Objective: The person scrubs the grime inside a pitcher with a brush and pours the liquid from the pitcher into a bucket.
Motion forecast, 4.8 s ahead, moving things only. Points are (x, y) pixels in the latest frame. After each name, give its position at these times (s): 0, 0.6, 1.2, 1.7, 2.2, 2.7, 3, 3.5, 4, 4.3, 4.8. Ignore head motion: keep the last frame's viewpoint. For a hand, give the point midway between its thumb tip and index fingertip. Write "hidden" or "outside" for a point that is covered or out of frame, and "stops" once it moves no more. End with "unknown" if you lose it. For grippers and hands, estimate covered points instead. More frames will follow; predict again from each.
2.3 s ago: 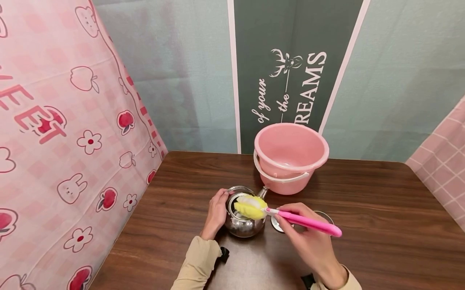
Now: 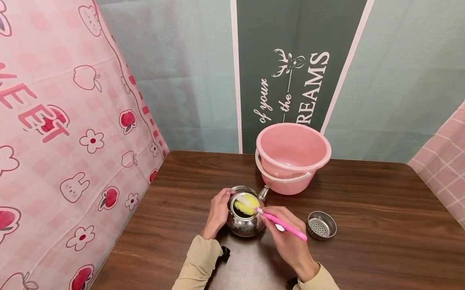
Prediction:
pink-handled brush with yellow sponge head: (269, 217) (272, 212) (274, 205) (271, 197) (265, 190) (258, 184) (254, 182) (248, 186) (247, 194) (250, 200) (254, 206)
right hand: (266, 217) (270, 213) (273, 204) (271, 196) (265, 190) (258, 186) (253, 187) (249, 193) (249, 202) (250, 204) (254, 208)

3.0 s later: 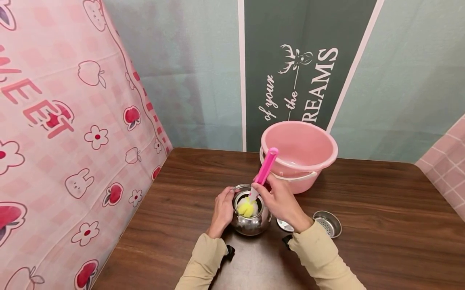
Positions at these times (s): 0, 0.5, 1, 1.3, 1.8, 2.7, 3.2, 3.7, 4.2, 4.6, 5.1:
pink-handled brush with yellow sponge head: (259, 181) (253, 185) (253, 193) (255, 199) (259, 205) (274, 197) (276, 190) (271, 183) (261, 176) (255, 177) (252, 185)
right hand: (259, 186) (254, 192) (254, 201) (255, 204) (260, 208) (272, 199) (278, 189) (272, 183) (261, 179) (255, 180) (253, 191)

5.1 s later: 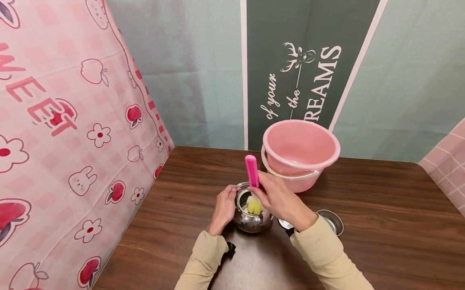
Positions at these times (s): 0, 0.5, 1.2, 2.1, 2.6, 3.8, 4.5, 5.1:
pink-handled brush with yellow sponge head: (254, 184) (254, 193) (260, 209) (270, 204) (272, 196) (266, 193) (265, 196) (262, 197)
right hand: (255, 189) (257, 198) (261, 210) (266, 205) (270, 200) (263, 198) (266, 201) (262, 201)

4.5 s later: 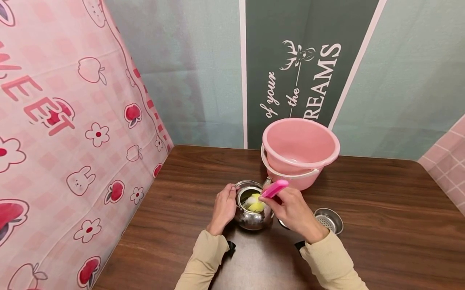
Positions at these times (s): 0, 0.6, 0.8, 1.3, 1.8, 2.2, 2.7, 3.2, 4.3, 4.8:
pink-handled brush with yellow sponge head: (265, 195) (262, 196) (261, 195) (266, 195) (269, 192) (267, 193) (265, 195) (261, 192) (264, 195) (276, 185)
right hand: (266, 200) (262, 200) (260, 199) (264, 197) (267, 194) (263, 199) (262, 202) (261, 199) (263, 198) (276, 186)

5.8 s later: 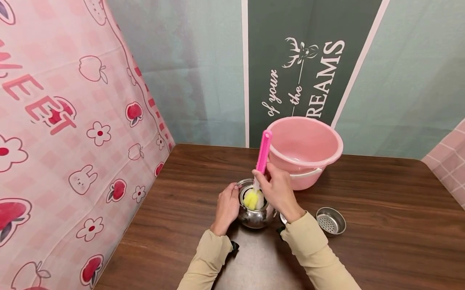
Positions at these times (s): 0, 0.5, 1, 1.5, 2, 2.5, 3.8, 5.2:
pink-handled brush with yellow sponge head: (260, 170) (242, 179) (239, 191) (249, 195) (263, 189) (272, 181) (262, 185) (276, 186)
right hand: (261, 174) (244, 185) (239, 194) (249, 197) (264, 194) (271, 184) (263, 192) (276, 187)

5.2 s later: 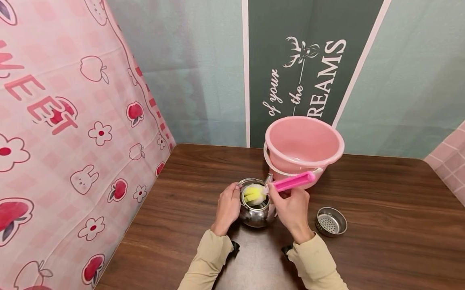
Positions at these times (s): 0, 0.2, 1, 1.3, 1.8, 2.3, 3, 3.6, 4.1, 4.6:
pink-handled brush with yellow sponge head: (277, 186) (280, 186) (271, 171) (260, 170) (252, 178) (248, 191) (265, 190) (277, 184) (275, 181) (267, 183)
right hand: (277, 187) (280, 186) (269, 175) (259, 175) (253, 185) (250, 195) (265, 194) (275, 186) (275, 184) (265, 188)

